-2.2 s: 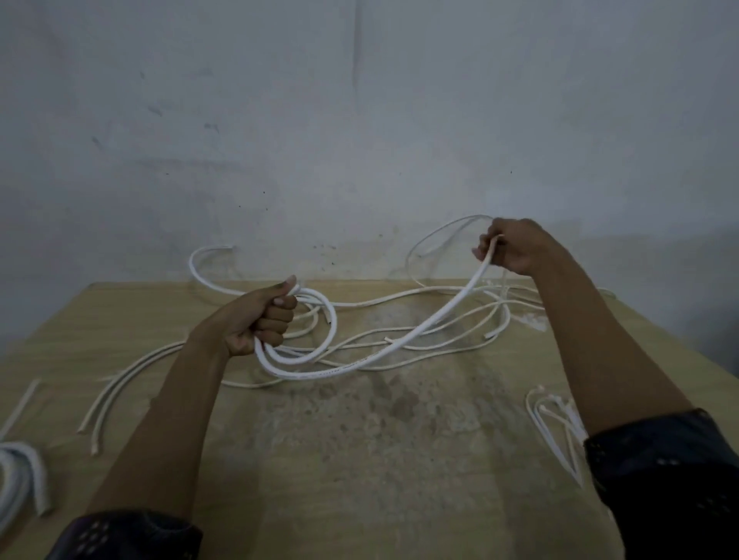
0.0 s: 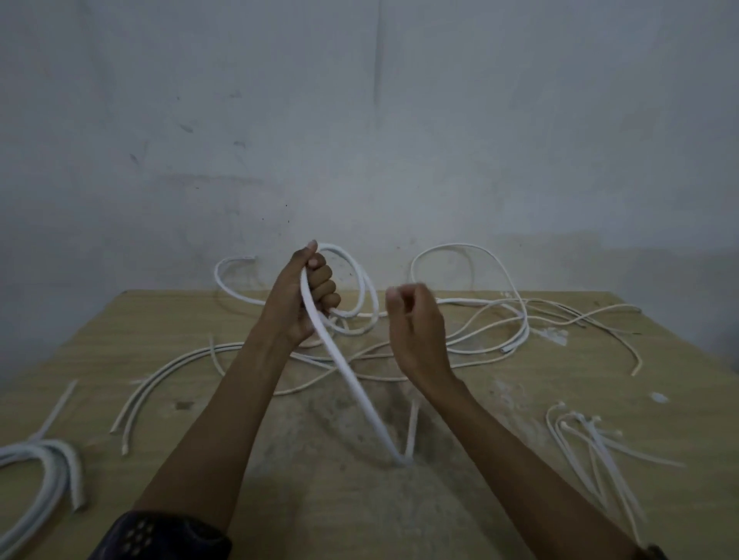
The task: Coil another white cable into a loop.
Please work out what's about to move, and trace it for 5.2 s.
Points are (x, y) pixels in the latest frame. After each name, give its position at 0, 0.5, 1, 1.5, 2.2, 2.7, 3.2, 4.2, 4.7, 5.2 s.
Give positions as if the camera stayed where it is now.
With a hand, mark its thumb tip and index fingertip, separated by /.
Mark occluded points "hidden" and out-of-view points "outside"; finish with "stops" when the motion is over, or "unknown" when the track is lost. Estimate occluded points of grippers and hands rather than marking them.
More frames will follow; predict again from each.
thick white cable: (341, 312) (361, 280) (332, 307) (374, 325) (389, 324) (385, 323) (384, 300) (379, 311) (385, 324) (396, 335)
left hand: (319, 246)/(315, 269) (293, 240)/(315, 286) (300, 249)/(311, 276) (354, 256)/(352, 305) (375, 266)/(397, 297) (367, 256)/(381, 292) (368, 254)/(369, 286) (339, 271)/(350, 291) (367, 275)/(365, 302) (388, 281)/(376, 314)
right hand: (389, 284)/(389, 295) (342, 296)/(331, 311) (353, 384)/(351, 382) (412, 277)/(396, 271) (425, 274)/(412, 270) (424, 264)/(416, 278) (438, 265)/(428, 275) (414, 275)/(395, 258) (410, 269)/(397, 276) (402, 265)/(414, 290)

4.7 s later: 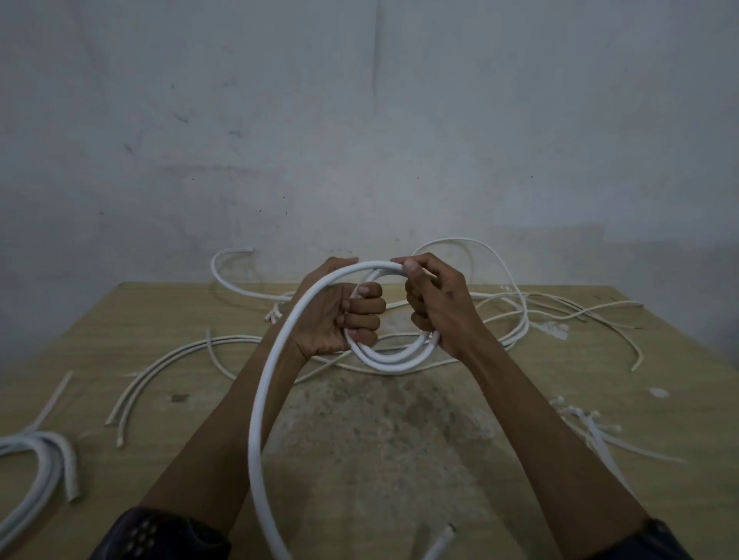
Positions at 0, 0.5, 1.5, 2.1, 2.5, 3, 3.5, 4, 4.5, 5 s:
thick white cable: (381, 318) (392, 329) (374, 293) (403, 339) (401, 331) (396, 301) (397, 288) (376, 274) (382, 276) (336, 263)
left hand: (364, 268)/(361, 295) (385, 274)/(372, 307) (330, 247)/(339, 274) (388, 295)/(363, 323) (386, 280)/(379, 320) (392, 257)/(379, 291) (380, 256)/(375, 307) (339, 232)/(362, 266) (344, 234)/(380, 253) (283, 226)/(303, 258)
right hand: (408, 262)/(394, 268) (399, 258)/(411, 284) (475, 256)/(458, 260) (464, 243)/(453, 261) (436, 248)/(417, 269) (458, 251)/(445, 263) (422, 259)/(410, 267) (341, 297)/(357, 255) (358, 294)/(380, 315) (407, 278)/(389, 281)

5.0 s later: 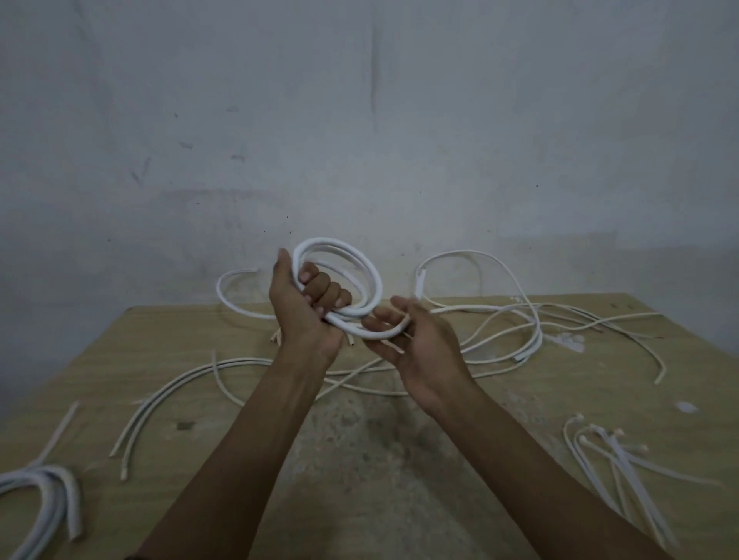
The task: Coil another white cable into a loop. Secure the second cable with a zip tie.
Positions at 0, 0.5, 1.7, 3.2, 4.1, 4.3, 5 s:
thick white cable: (339, 284) (388, 324) (416, 356) (436, 384) (464, 398) (463, 401) (410, 356)
white zip tie: hidden hidden hidden hidden hidden (588, 433) (422, 361)
left hand: (284, 248)/(305, 281) (363, 279)/(365, 317) (380, 308)/(409, 349) (428, 314)/(421, 338) (431, 343)/(429, 388) (431, 344)/(426, 389) (375, 315)/(388, 350)
right hand: (413, 295)/(395, 299) (418, 289)/(404, 285) (431, 337)/(438, 345) (471, 329)/(464, 363) (547, 419)/(582, 402) (548, 409)/(577, 412) (434, 365)/(435, 361)

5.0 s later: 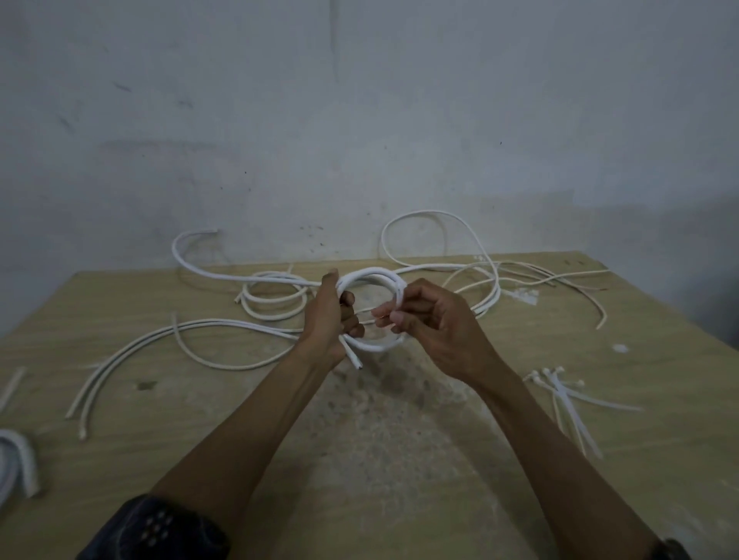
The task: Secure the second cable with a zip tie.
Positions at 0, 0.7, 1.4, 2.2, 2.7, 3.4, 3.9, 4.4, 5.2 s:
thick white cable: (372, 309) (390, 326) (404, 336) (404, 335) (405, 352) (397, 361) (392, 351) (379, 347) (370, 339)
white zip tie: (381, 312) (392, 286) (421, 284) (426, 289) (419, 303) (408, 297) (395, 308) (386, 292) (377, 298)
left hand: (337, 272)/(349, 304) (386, 275)/(403, 276) (414, 285)/(426, 286) (414, 293)/(425, 295) (406, 296)/(416, 318) (391, 295)/(385, 335) (379, 291)/(376, 322) (365, 290)/(359, 320) (359, 285)/(351, 310)
right hand: (393, 316)/(393, 311) (397, 305)/(399, 297) (426, 285)/(426, 278) (428, 285)/(427, 280) (426, 288)/(426, 284) (412, 270)/(410, 271) (406, 286)/(403, 283) (380, 282)/(379, 289) (377, 285)/(376, 285)

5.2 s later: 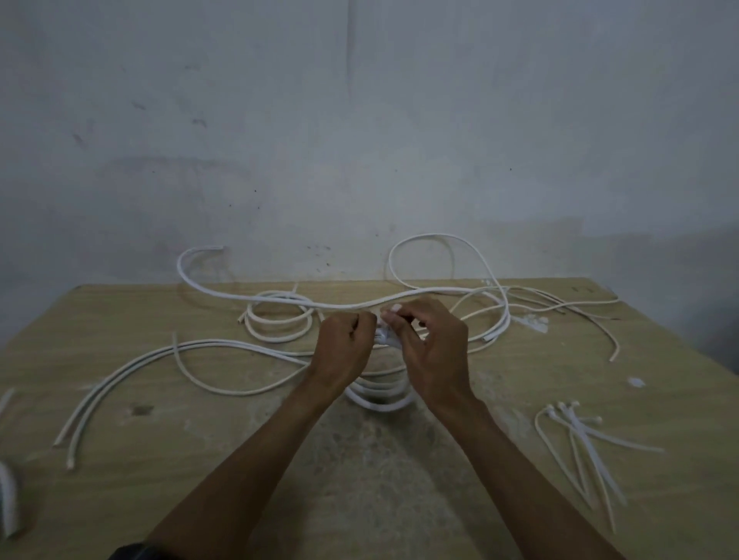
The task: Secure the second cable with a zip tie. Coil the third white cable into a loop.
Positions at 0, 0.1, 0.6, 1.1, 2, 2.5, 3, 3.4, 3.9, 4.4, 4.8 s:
thick white cable: (383, 372) (382, 370) (370, 364) (233, 356) outside stops
white zip tie: (387, 323) (387, 317) (378, 299) (242, 286) (17, 426) stops
thick white cable: (358, 305) (358, 305) (358, 305) (358, 305) (358, 305) (358, 305) (308, 254) (339, 208) (336, 200) (363, 220) (322, 271)
left hand: (371, 311)/(362, 337) (368, 312)/(361, 340) (359, 294)/(350, 333) (175, 300)/(214, 342) outside (251, 326)/(253, 315) (257, 258)/(245, 253) (219, 220)/(208, 244) (290, 256)/(309, 271) (343, 271)/(329, 300) (336, 277)/(355, 298)
right hand: (389, 312)/(388, 312) (388, 303)/(387, 309) (378, 280)/(370, 292) (278, 287)/(257, 319) (12, 410)/(46, 446) (283, 316)/(287, 296) (328, 252)/(333, 264) (398, 256)/(395, 277) (358, 263)/(357, 251) (375, 271)/(378, 288) (344, 299)/(336, 295)

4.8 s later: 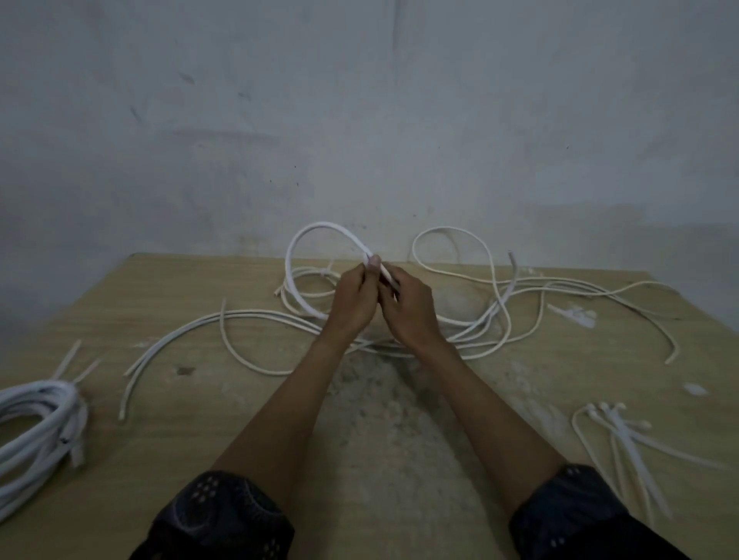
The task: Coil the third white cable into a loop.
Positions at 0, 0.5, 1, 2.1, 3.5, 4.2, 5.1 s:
thick white cable: (358, 248) (343, 256) (356, 268) (382, 291) (361, 287) (378, 267) (408, 274)
thin white cable: (485, 248) (485, 248) (485, 248) (515, 265) (524, 241) (505, 281) (505, 281)
left hand: (371, 255)/(389, 278) (288, 232)/(319, 225) (297, 231)/(293, 235) (298, 220)/(311, 226) (311, 183)/(333, 208) (278, 204)/(294, 213) (366, 218)/(370, 238)
right hand: (378, 278)/(370, 274) (383, 280)/(388, 291) (408, 291)/(406, 315) (487, 289)/(504, 269) (456, 241)/(460, 225) (489, 244)/(448, 253) (509, 187)/(489, 209)

